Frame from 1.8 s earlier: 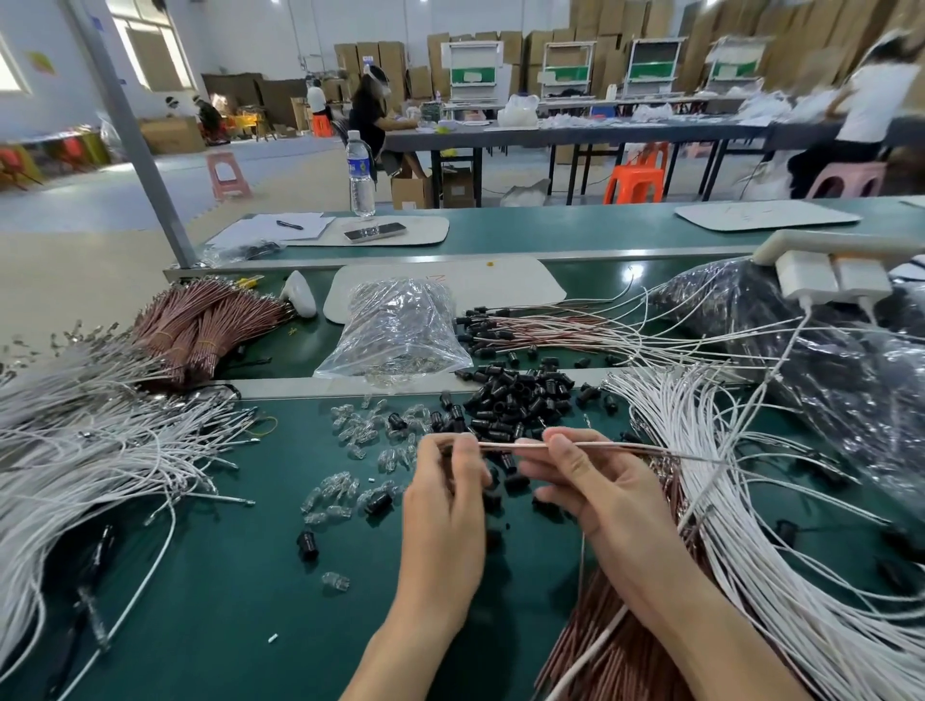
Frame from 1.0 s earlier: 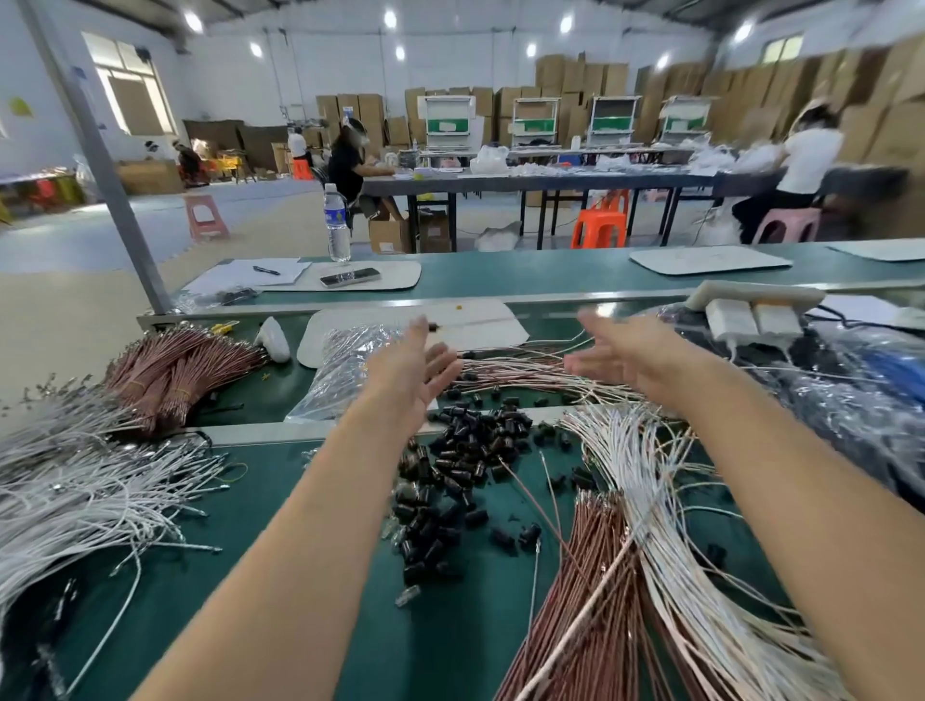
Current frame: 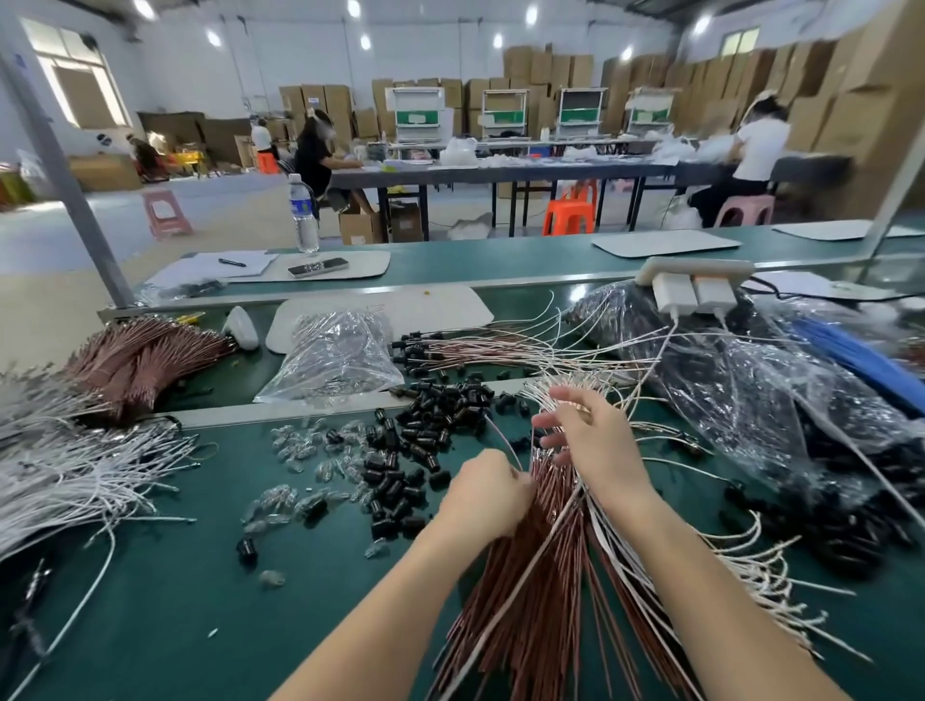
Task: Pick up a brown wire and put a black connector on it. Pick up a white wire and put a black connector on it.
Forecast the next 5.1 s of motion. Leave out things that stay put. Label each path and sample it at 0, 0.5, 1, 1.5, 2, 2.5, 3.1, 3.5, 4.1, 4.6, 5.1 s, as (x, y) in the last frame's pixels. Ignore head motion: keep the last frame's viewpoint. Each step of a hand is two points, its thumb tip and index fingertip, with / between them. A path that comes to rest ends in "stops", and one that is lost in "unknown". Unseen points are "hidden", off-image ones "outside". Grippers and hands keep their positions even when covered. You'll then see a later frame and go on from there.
brown wire: (517, 463) (388, 421) (358, 440) (355, 444) (357, 442) (432, 432) (501, 413) (625, 400) (638, 406) (629, 395) (580, 390)
black connector: hidden hidden (479, 416) (466, 414) (449, 427) (456, 420) (477, 412) (605, 404) (615, 400) (611, 396) (524, 406)
white wire: hidden hidden hidden hidden hidden hidden hidden hidden hidden (545, 359) (368, 439)
left hand: (519, 475)/(510, 503) (384, 425)/(392, 419) (382, 434)/(389, 427) (391, 433)/(396, 427) (392, 434)/(402, 430) (391, 435)/(402, 434) (405, 436)/(412, 435) (507, 410)/(514, 426) (550, 422)/(559, 436) (510, 315)/(517, 333) (255, 415)/(273, 441)
right hand: (564, 403)/(548, 388) (509, 417)/(497, 396) (484, 411)/(474, 392) (473, 420)/(468, 405) (454, 436)/(448, 415) (459, 434)/(454, 413) (481, 417)/(480, 399) (615, 403)/(625, 390) (618, 405)/(628, 390) (609, 401)/(622, 385) (521, 409)/(519, 394)

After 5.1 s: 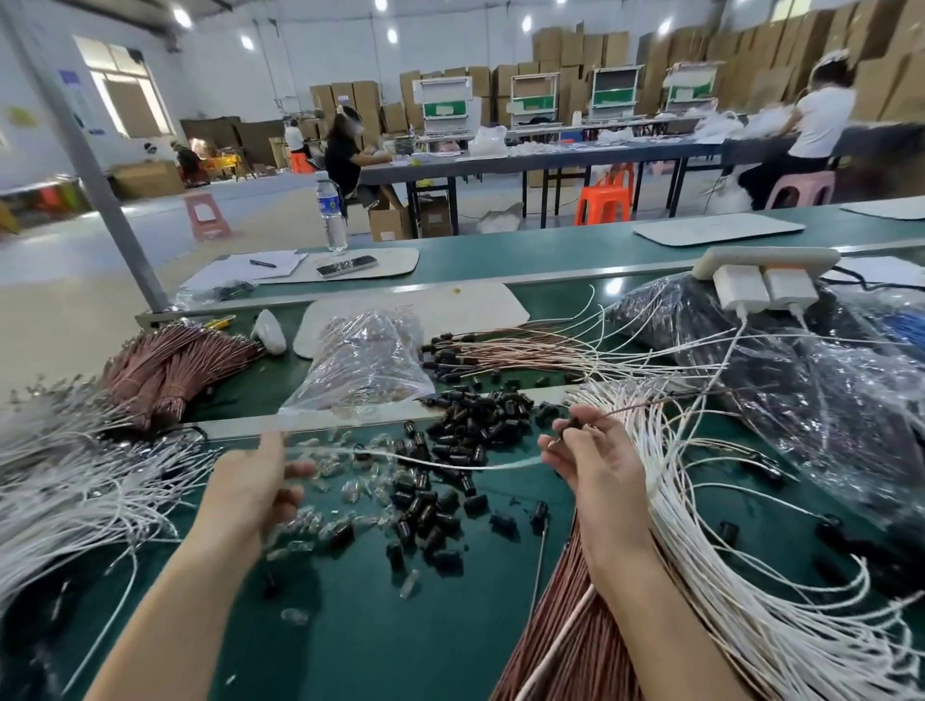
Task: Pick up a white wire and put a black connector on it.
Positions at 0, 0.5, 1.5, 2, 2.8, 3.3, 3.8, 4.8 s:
brown wire: (636, 406) (641, 427) (581, 415) (580, 427) (573, 434) (567, 458) (566, 455) (569, 465)
black connector: (571, 426) (583, 437) (527, 435) (522, 442) (510, 451) (479, 469) stops
white wire: (397, 458) (377, 461) (362, 489) (358, 486) (353, 484) (363, 495) (363, 498) (368, 504)
left hand: (278, 434)/(297, 461) (479, 458)/(481, 445) (461, 481)/(461, 478) (457, 485)/(458, 485) (459, 485)/(458, 486) (471, 480)/(470, 464) (463, 479)/(474, 455) (461, 482)/(475, 461)
right hand: (568, 429)/(566, 412) (591, 429)/(589, 417) (532, 437)/(520, 410) (529, 445)/(515, 422) (518, 454)/(504, 433) (490, 460)/(476, 448) (494, 455)/(481, 450) (488, 458)/(479, 464)

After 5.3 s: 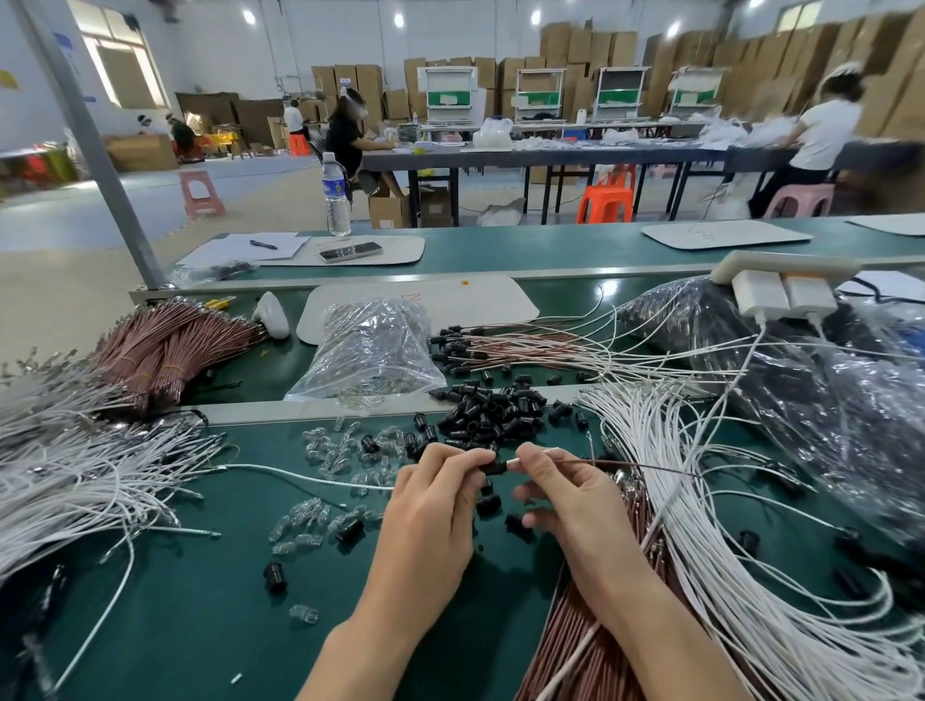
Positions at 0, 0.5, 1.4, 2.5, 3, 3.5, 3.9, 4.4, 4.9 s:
brown wire: (593, 461) (530, 432) (554, 447) (585, 461) (574, 458) stops
black connector: (493, 467) (426, 441) (459, 452) (511, 464) (499, 471) (500, 473) (505, 474) stops
white wire: (384, 489) (487, 431) (601, 456) (621, 465) (610, 455) (609, 451) (605, 461) (609, 454) (607, 470)
left hand: (477, 475)/(490, 450) (406, 450)/(419, 425) (442, 460)/(459, 447) (474, 468)/(484, 468) (471, 466)/(479, 491) (474, 470)/(486, 490) (476, 477)/(485, 486) (482, 476)/(491, 498) (474, 477)/(483, 494)
right hand: (523, 446)/(511, 454) (675, 403)/(653, 415) (501, 452)/(484, 438) (525, 453)/(505, 445) (512, 465)/(493, 450) (515, 471)/(499, 439) (499, 475)/(484, 449) (487, 489)/(485, 444) (482, 480)/(464, 479)

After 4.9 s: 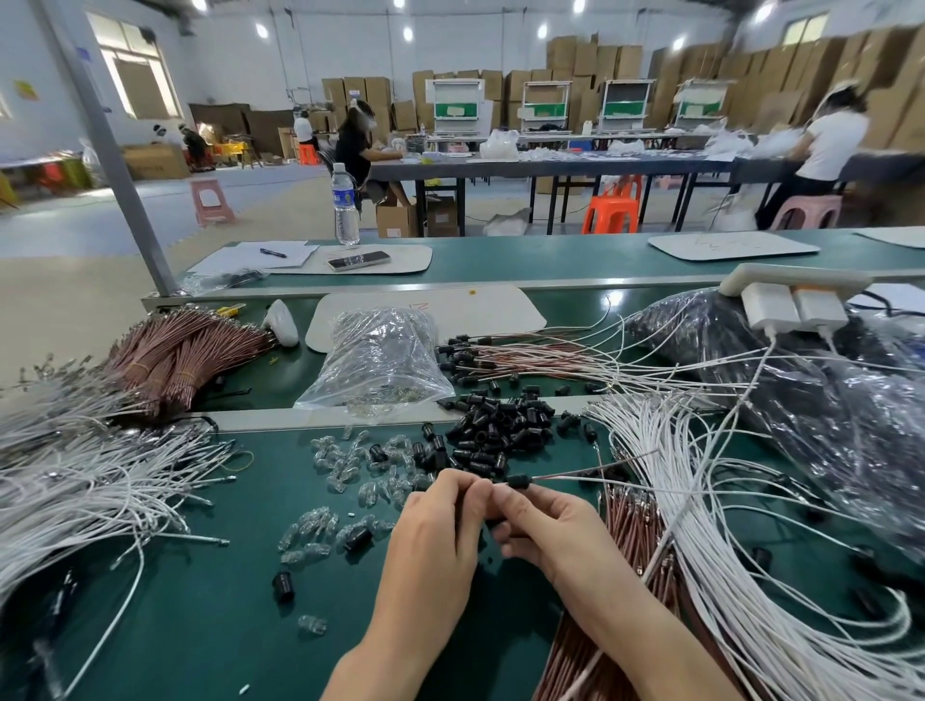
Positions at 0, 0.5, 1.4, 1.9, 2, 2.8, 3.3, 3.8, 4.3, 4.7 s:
brown wire: (585, 473) (587, 467) (609, 459) (611, 460) (611, 460) (617, 458) (608, 463) stops
black connector: (519, 481) (524, 477) (547, 467) (550, 463) (551, 463) (555, 460) (549, 464) stops
white wire: (619, 483) (620, 469) (639, 456) (640, 458) (640, 458) (647, 455) (637, 459) stops
clear plastic insert: hidden hidden hidden hidden hidden (498, 465) (506, 471) (508, 471) (513, 474) (514, 477)
left hand: (484, 488)/(492, 506) (487, 484)/(496, 506) (430, 472)/(437, 460) (439, 468)/(427, 463) (422, 471)/(422, 466) (494, 473)/(501, 458) (501, 478)/(511, 468) (501, 477)/(509, 469) (505, 480)/(513, 469) (507, 485)/(514, 473)
right hand: (492, 491)/(474, 490) (496, 492)/(479, 482) (518, 469)/(508, 485) (524, 468)/(509, 471) (525, 469)/(511, 469) (531, 467)/(516, 469) (528, 471)/(511, 471) stops

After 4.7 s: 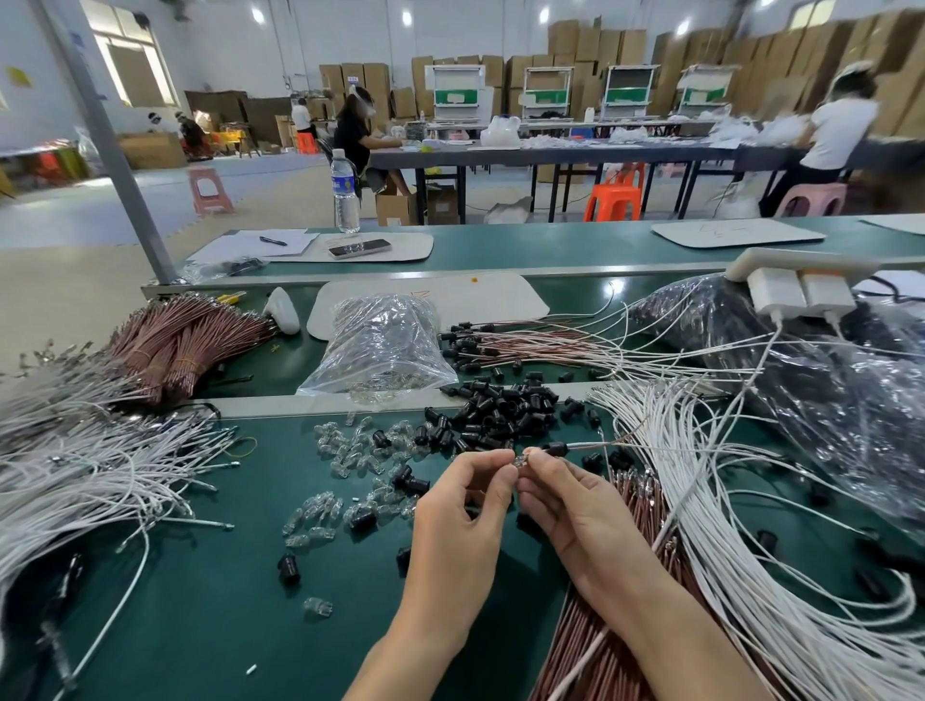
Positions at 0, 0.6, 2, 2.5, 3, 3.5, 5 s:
black connector: (555, 451) (552, 452) (543, 454) (544, 457) (535, 451) (535, 455) (511, 465)
clear plastic insert: (519, 461) (517, 462) (513, 464) (511, 469) (506, 459) (511, 464) (496, 471)
left hand: (513, 469)/(519, 458) (511, 472)/(520, 454) (510, 483)/(514, 463) (514, 485)/(516, 467) (504, 473)/(504, 457) (512, 479)/(515, 462) (497, 481)/(509, 457)
right hand: (531, 456)/(515, 458) (531, 458)/(511, 457) (521, 462)/(496, 465) (517, 457)/(489, 461) (547, 440)/(518, 442) (544, 440)/(517, 467) (516, 471)/(491, 451)

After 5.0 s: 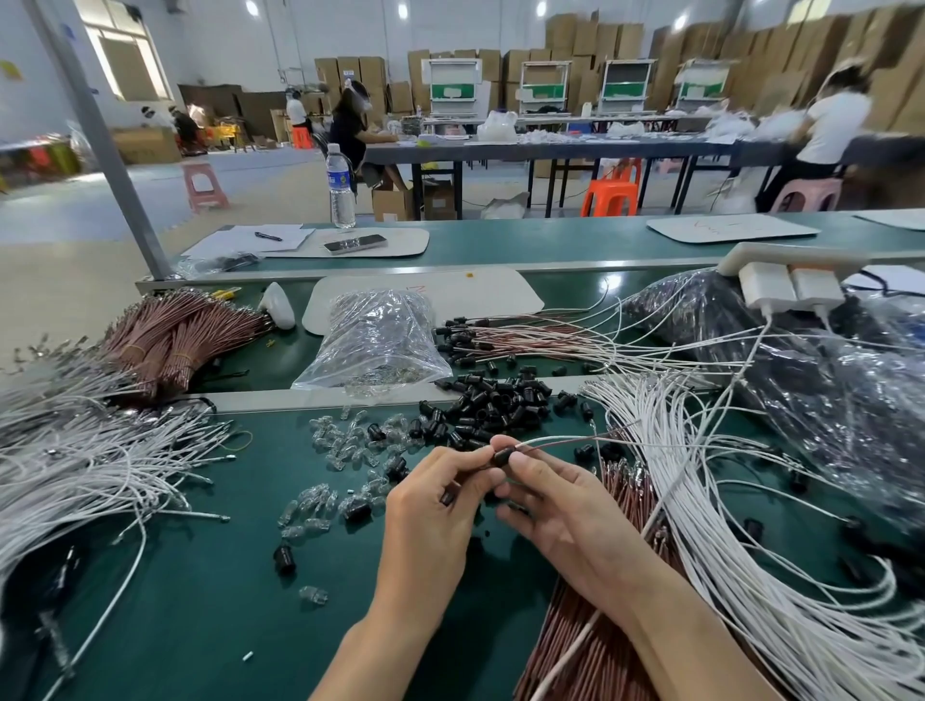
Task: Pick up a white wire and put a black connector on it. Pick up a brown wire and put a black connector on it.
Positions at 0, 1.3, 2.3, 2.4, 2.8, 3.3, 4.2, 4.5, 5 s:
brown wire: (585, 442) (572, 460) (482, 413) (499, 385) (544, 324) hidden hidden hidden hidden
black connector: (503, 457) (471, 458) (344, 409) (364, 396) (457, 322) hidden hidden hidden hidden
white wire: (614, 441) (607, 456) (512, 412) (528, 378) (580, 322) hidden hidden hidden hidden
brown wire: hidden hidden hidden hidden hidden (594, 501) (429, 393) (422, 408) (433, 420)
black connector: hidden hidden hidden hidden hidden (591, 452) (565, 501) (573, 427) (542, 421)
left hand: (489, 472)/(501, 448) (483, 448)/(475, 480) (357, 404)/(368, 403) (375, 392)/(382, 384) (465, 292)/(429, 304) (595, 525)/(542, 535) (371, 370)/(382, 367) (363, 422)/(371, 414) (370, 429)/(373, 419)
right hand: (508, 462)/(483, 443) (516, 455)/(498, 455) (574, 421)/(557, 410) (604, 383)/(585, 372) (601, 308)/(592, 315) (629, 356)/(613, 344) (552, 508)/(539, 483) (580, 422)/(558, 413) (554, 431)/(542, 411)

